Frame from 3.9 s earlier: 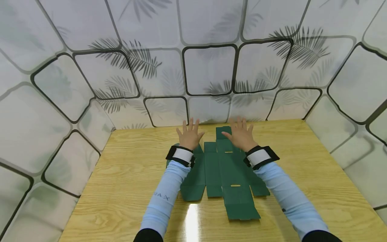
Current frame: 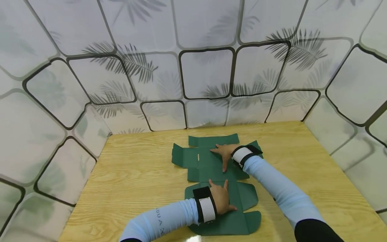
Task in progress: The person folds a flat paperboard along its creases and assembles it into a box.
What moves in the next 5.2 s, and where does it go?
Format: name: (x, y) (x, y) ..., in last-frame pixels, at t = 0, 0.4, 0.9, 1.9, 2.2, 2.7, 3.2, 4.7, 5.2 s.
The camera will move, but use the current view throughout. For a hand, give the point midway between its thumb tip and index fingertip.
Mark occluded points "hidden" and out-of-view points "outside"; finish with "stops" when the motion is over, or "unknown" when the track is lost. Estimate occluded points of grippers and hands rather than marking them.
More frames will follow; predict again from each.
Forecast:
green paperboard box: (218, 176) (217, 176) (217, 175) (215, 169) (216, 171) (216, 171) (214, 173) (217, 175) (218, 176)
left hand: (232, 194) (232, 194) (232, 194) (225, 179) (200, 139) (193, 133) (201, 138) (208, 172) (210, 175)
right hand: (215, 158) (210, 141) (211, 138) (216, 137) (216, 136) (216, 135) (216, 134) (218, 136) (218, 137)

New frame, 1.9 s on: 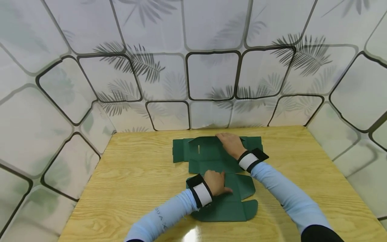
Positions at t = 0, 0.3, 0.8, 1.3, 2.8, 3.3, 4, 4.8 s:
green paperboard box: (218, 169) (219, 171) (219, 171) (217, 173) (220, 175) (221, 176) (223, 178) (225, 181)
left hand: (227, 180) (204, 140) (197, 134) (205, 138) (211, 172) (213, 175) (174, 143) (203, 161)
right hand: (219, 138) (220, 137) (219, 136) (219, 136) (222, 137) (221, 138) (222, 146) (224, 156)

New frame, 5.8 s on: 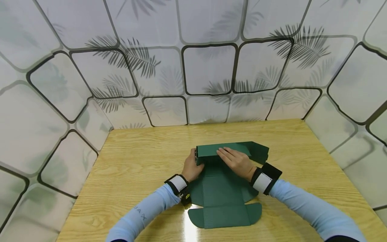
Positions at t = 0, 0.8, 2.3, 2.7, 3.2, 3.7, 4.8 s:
green paperboard box: (223, 176) (211, 175) (207, 169) (208, 168) (201, 160) (203, 156) (206, 163)
left hand: (202, 156) (193, 150) (189, 147) (190, 145) (183, 141) (183, 139) (187, 140)
right hand: (220, 153) (217, 148) (218, 135) (220, 134) (226, 128) (222, 145) unknown

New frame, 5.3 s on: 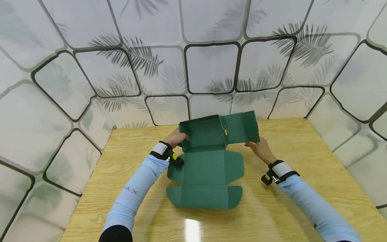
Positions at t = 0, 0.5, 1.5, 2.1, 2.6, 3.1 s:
green paperboard box: (205, 157) (208, 165) (214, 160) (217, 160) (209, 167) (193, 171)
left hand: (187, 133) (194, 136) (196, 132) (198, 132) (200, 136) (213, 144)

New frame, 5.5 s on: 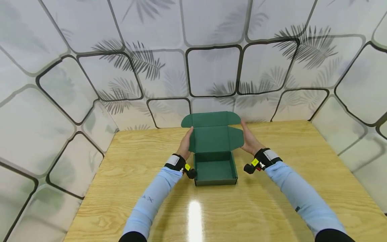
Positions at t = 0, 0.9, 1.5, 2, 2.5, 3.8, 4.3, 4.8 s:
green paperboard box: (213, 151) (215, 153) (218, 167) (217, 173) (218, 173) (218, 173) (218, 172) (216, 155)
left hand: (194, 128) (203, 146) (202, 172) (197, 175) (200, 157) (187, 163) (194, 171) (200, 157)
right hand: (233, 122) (227, 147) (234, 172) (236, 175) (234, 159) (251, 173) (236, 166) (234, 154)

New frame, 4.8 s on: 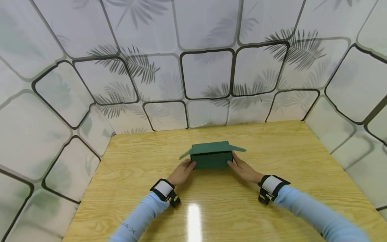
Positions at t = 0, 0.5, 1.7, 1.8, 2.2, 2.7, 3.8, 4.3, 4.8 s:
left hand: (196, 158) (196, 145) (197, 143) (197, 143) (197, 143) (198, 149) (201, 153) (192, 145) (196, 148)
right hand: (229, 154) (228, 144) (228, 144) (228, 143) (229, 144) (226, 152) (223, 154) (230, 141) (226, 147)

